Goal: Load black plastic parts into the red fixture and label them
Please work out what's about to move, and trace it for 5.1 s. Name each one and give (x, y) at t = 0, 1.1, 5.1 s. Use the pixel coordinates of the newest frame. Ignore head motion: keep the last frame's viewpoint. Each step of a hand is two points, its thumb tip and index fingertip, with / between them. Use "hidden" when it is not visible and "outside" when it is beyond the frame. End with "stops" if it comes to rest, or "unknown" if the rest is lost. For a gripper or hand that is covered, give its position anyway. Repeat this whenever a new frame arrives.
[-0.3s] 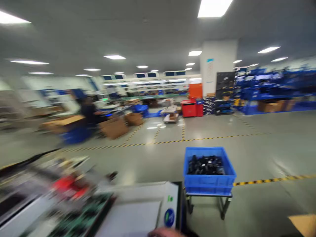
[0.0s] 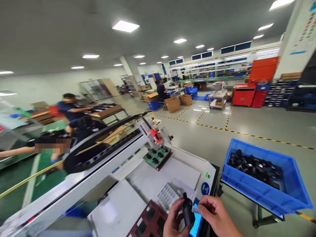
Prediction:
black plastic part: (188, 210) (179, 207) hidden
left hand: (191, 220)/(182, 203) (183, 216)/(176, 201) outside
right hand: (197, 206)/(198, 212) (181, 210)/(186, 216) unknown

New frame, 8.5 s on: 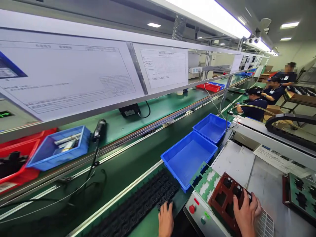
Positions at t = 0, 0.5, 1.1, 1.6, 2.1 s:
black plastic part: hidden hidden (162, 204) (184, 211) (216, 220)
left hand: (168, 216)/(173, 203) (153, 231)/(156, 215) (162, 206)/(162, 198) unknown
right hand: (236, 196)/(245, 190) (236, 198)/(244, 190) (236, 199)/(242, 193) (239, 201)/(242, 195) (221, 233)/(220, 213)

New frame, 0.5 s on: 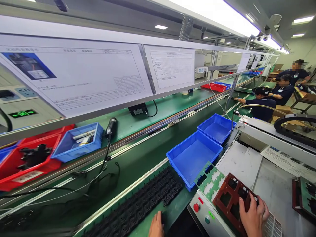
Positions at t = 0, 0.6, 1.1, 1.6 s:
black plastic part: hidden (167, 200) (189, 208) (222, 219)
left hand: (158, 226)/(162, 210) (168, 202)/(168, 195) unknown
right hand: (242, 198)/(250, 191) (242, 200)/(248, 194) (245, 202)/(249, 196) (226, 232)/(225, 213)

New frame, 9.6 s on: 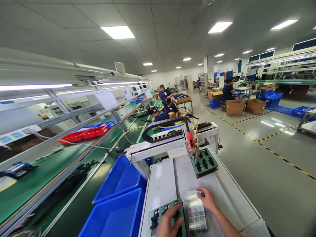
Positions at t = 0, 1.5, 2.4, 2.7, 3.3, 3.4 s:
green slotted cover plate: (166, 221) (170, 229) stops
sheet of silver labels: hidden (198, 209) (198, 210) (197, 210) (196, 212) (197, 216)
left hand: (180, 217)/(181, 204) (193, 200)/(196, 200) (193, 200)/(191, 194) (191, 199)/(191, 205) (192, 200)/(190, 210) (195, 202)/(193, 208)

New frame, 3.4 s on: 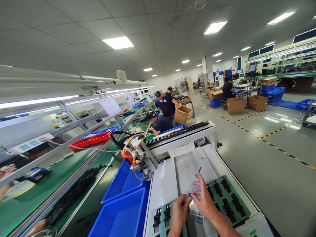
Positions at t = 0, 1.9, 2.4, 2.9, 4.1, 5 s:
green slotted cover plate: (227, 201) (255, 201) (244, 196) stops
sheet of silver labels: (196, 210) (192, 195) stops
black plastic part: hidden (218, 211) (218, 211) (213, 212) (201, 225) (200, 226)
right hand: (194, 193)/(198, 174) (258, 196)/(259, 183) (227, 206)/(224, 191) (212, 203)/(216, 186) (203, 224)/(211, 189) (204, 231)/(207, 209)

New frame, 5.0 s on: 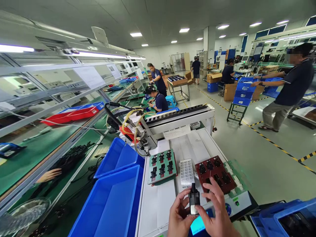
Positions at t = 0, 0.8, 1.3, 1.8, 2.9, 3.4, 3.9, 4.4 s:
black plastic part: (194, 199) (194, 206) (193, 210) (185, 205) (185, 207) (180, 207) (184, 207) (188, 206)
black plastic part: hidden (219, 183) (199, 200) (195, 196) (194, 197) (189, 198) (194, 207) hidden
black plastic part: (226, 178) (226, 178) (226, 178) (226, 178) (226, 178) (226, 179) (217, 185) (200, 201)
right hand: (200, 206)/(207, 189) (220, 182)/(220, 171) (207, 183)/(214, 167) (201, 199)/(205, 177) (200, 201)/(210, 178) (221, 182)/(230, 169) (222, 176)/(229, 168) (209, 189)/(210, 189)

